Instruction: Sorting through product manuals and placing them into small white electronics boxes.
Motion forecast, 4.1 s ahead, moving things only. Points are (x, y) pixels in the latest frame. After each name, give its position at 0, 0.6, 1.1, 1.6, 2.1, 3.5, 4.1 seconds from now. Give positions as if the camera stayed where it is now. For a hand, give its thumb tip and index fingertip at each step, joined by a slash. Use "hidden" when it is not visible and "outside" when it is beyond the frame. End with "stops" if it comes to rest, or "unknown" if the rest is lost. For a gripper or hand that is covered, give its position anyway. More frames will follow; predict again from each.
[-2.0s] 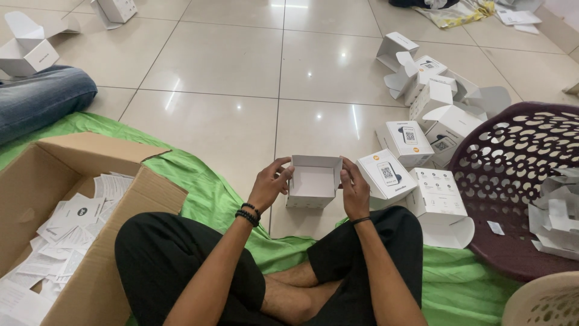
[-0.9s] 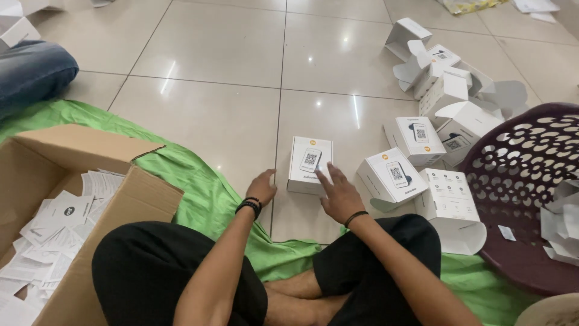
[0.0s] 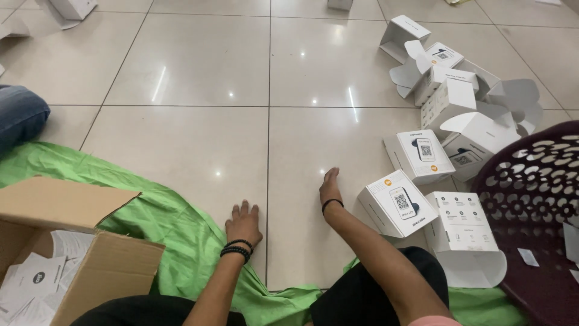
white electronics box: (397, 205) (381, 204) (296, 200) (283, 199) (265, 247) (272, 268) (272, 268)
left hand: (255, 234)/(254, 206) (395, 237)/(396, 208) (286, 228)/(299, 205) (266, 201)/(253, 180) (197, 197)/(183, 166) (64, 309)/(47, 292) (39, 270)/(39, 259)
right hand: (334, 197)/(335, 179) (318, 264)/(318, 243) (322, 237)/(328, 223) (322, 228)/(329, 211) (287, 287)/(285, 279) outside (34, 288)/(30, 280)

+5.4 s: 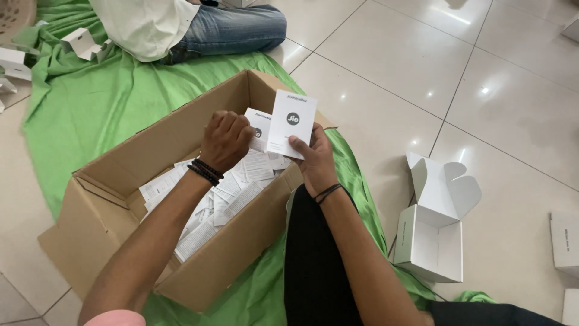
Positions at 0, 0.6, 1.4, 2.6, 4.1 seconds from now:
white Jio manuals: (291, 124) (284, 127) (292, 127) (286, 129) (262, 150)
unfolded white leaflet: hidden hidden (249, 160) (212, 159) hidden
left hand: (248, 129)/(247, 132) (237, 149)/(232, 136) (230, 158)/(229, 145) (252, 197)/(250, 188) (232, 151)/(235, 155)
right hand: (292, 136)/(298, 122) (287, 134)/(285, 121) (298, 133)/(293, 119) (295, 134)/(291, 124) (273, 150)/(274, 139)

